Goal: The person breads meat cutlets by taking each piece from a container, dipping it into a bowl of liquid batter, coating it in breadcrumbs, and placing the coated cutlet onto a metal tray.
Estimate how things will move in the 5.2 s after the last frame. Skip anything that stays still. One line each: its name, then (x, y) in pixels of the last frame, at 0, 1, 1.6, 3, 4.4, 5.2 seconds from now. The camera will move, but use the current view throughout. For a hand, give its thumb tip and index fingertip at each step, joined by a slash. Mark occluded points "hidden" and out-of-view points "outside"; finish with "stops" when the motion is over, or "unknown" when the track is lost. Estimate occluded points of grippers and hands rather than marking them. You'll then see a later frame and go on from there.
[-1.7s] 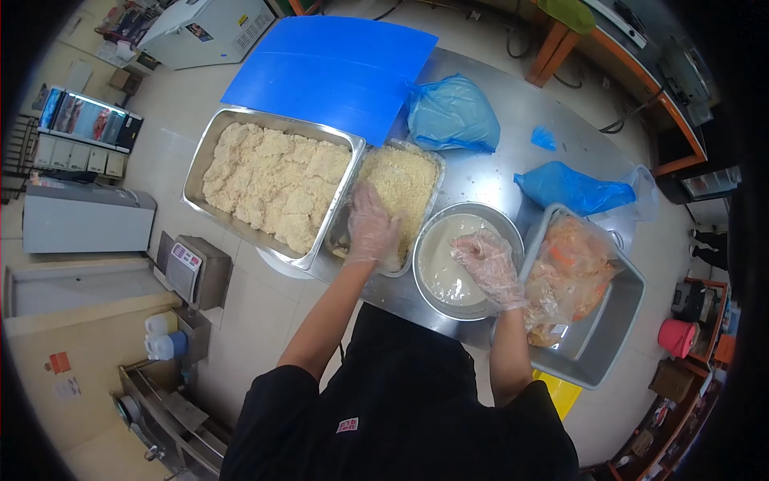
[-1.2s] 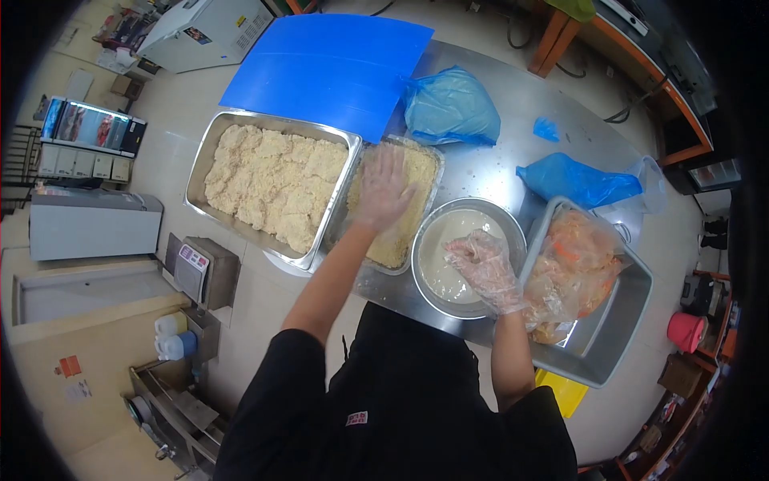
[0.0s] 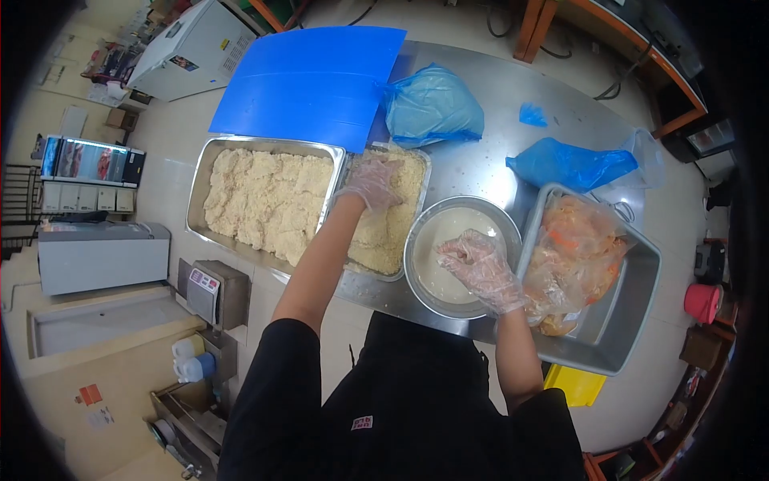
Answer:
breaded meat cutlet: hidden hidden (366, 218) (255, 217) hidden hidden
clear plastic meat bag: (555, 292) (555, 292) (555, 292) (555, 292) (545, 299) (546, 307)
left hand: (404, 201)/(397, 160) (397, 212)/(386, 184) (374, 214)/(366, 200) (252, 219)/(244, 208) (368, 247)/(357, 222) (364, 242)/(359, 225)
right hand: (444, 261)/(443, 250) (441, 260)/(442, 250) (443, 260)/(442, 249) (440, 266)/(438, 252) (542, 303)/(547, 299) (542, 308)/(546, 299)

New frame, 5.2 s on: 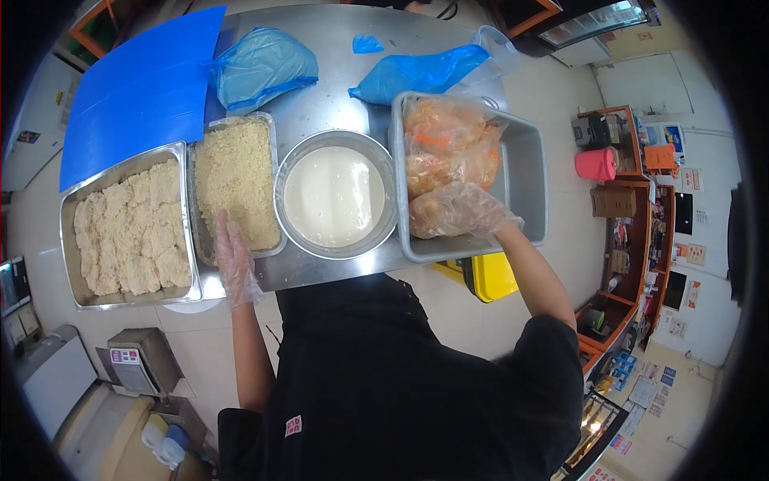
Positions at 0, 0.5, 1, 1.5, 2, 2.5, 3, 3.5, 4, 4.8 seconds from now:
elongated meat cutlet: hidden (462, 186) (476, 180) (483, 174) (477, 156) (302, 178) (333, 216) (321, 183) (337, 206) (345, 155)
left hand: (234, 225)/(223, 211) (230, 225)/(224, 211) (232, 224)/(225, 211) (230, 224)/(225, 212) (231, 225)/(225, 212) (232, 229)/(221, 213) (232, 230)/(221, 215) (232, 231)/(221, 215) (233, 231)/(223, 215) (243, 212)/(221, 188)
right hand: (439, 209)/(439, 200) (471, 171)/(460, 163) (475, 196)/(473, 173) (493, 185)/(496, 171) (503, 161)/(497, 144) (324, 168)/(324, 157) (343, 210)/(332, 193) (324, 164)/(325, 159) (330, 206)/(334, 197) (387, 151)/(392, 127)

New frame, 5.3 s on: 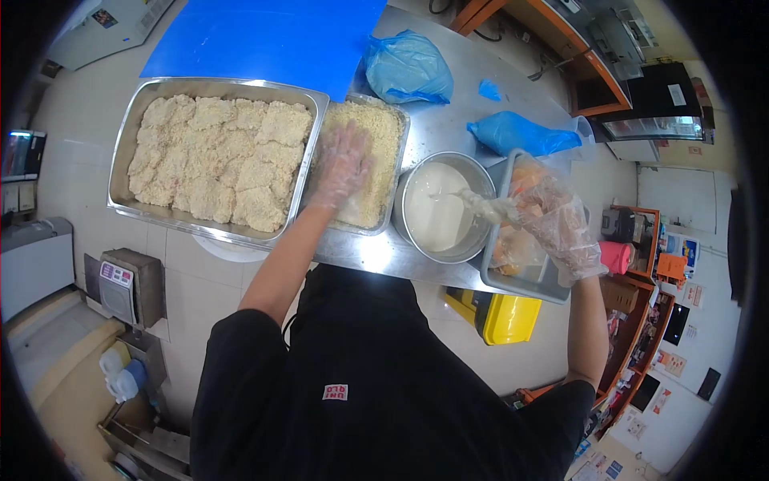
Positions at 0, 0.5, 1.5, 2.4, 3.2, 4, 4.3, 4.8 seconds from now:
elongated meat cutlet: (490, 208) (483, 222) (489, 204) (466, 215) (478, 193) (464, 199) (464, 204) (450, 163)
left hand: (375, 157)/(366, 127) (378, 151)/(363, 121) (366, 194)/(353, 163) (381, 179)/(379, 147) (355, 198)/(344, 164) unknown
right hand: (518, 215)/(528, 205) (505, 231)/(516, 221) (508, 214)/(520, 201) (489, 225)/(498, 216) (491, 203)/(500, 196) (484, 208)/(493, 204) (480, 210)/(488, 206) (472, 162)/(483, 156)

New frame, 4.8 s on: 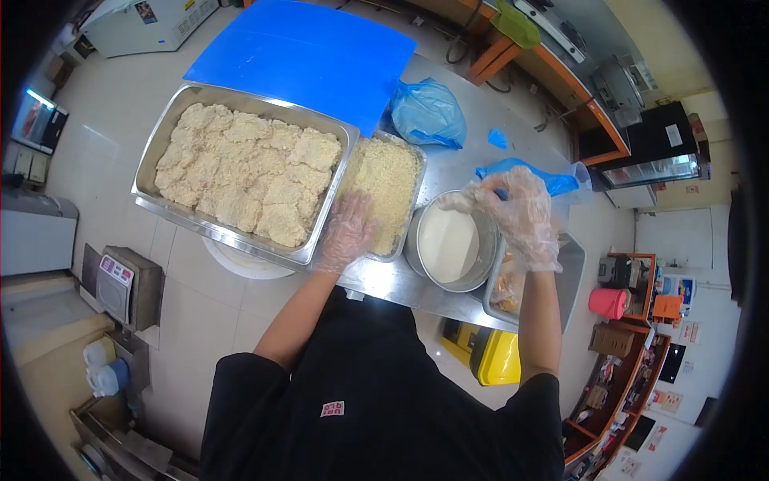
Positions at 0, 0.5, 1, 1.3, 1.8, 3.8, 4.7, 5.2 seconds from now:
elongated meat cutlet: (461, 200) (377, 177) (377, 177) (377, 177) hidden hidden (380, 185) hidden
left hand: (372, 224)/(365, 194) (388, 243)/(343, 198) (378, 201)/(355, 176) (369, 218)/(348, 195) (358, 204)/(347, 187) (376, 165)/(363, 142) (382, 198)/(389, 175) (404, 184)/(405, 157)
right hand: (484, 193)/(494, 189) (442, 210)/(445, 200) (478, 233)/(479, 226) (480, 235)/(480, 226) (477, 237)/(477, 228) (456, 249)/(450, 242) (457, 246)/(453, 239) (461, 247)/(457, 242)

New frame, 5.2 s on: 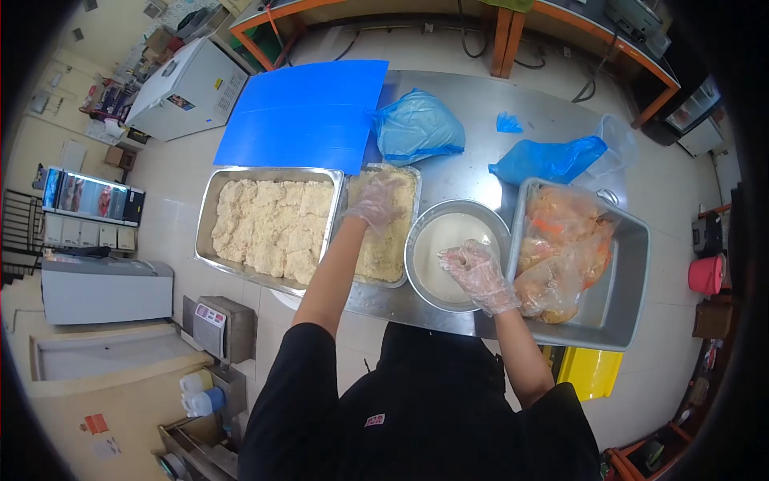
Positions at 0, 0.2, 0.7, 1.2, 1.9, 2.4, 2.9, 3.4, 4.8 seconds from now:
elongated meat cutlet: hidden hidden hidden hidden (346, 211) (274, 244) hidden hidden hidden
clear plastic meat bag: (553, 283) (553, 283) (553, 283) (553, 283) (553, 283) (553, 283) (545, 290) (540, 295) (541, 296)
left hand: (401, 208)/(398, 180) (395, 211)/(394, 189) (398, 218)/(385, 195) (371, 218)/(359, 208) (337, 213)/(330, 200) (263, 238)/(258, 230) (273, 242)/(265, 226) (377, 254)/(371, 235) (368, 249)/(365, 235)
right hand: (446, 264)/(447, 258) (447, 264)/(448, 258) (445, 263)/(446, 256) (444, 262)/(445, 257) (443, 267)/(441, 258) (445, 265)/(443, 258) (521, 268)/(523, 263) (543, 290)/(547, 283) (556, 283)/(556, 273)

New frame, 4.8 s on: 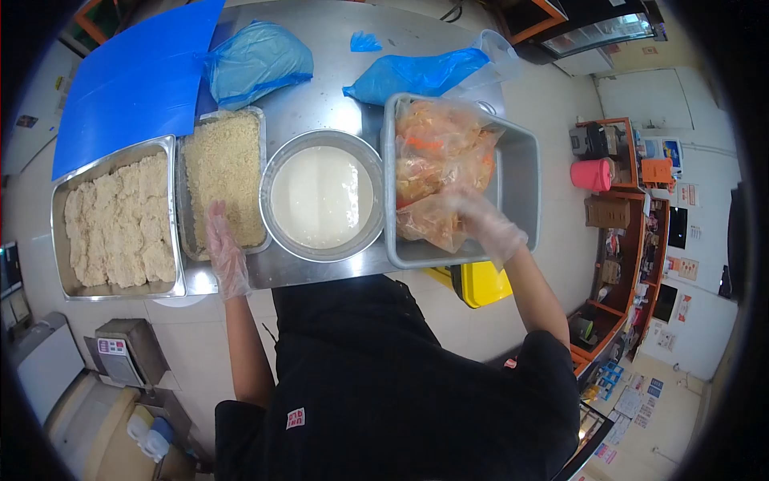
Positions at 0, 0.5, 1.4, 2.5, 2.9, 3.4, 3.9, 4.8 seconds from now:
meat cutlet: hidden hidden hidden (471, 210) (480, 199) (474, 177) (436, 175) (313, 197)
right hand: (448, 204)/(444, 192) (460, 215)/(470, 212) (410, 225)/(402, 219) (470, 215)/(467, 202) (492, 193)/(486, 192) (482, 180)/(478, 168) (440, 183)/(438, 171) (316, 219)/(318, 214)

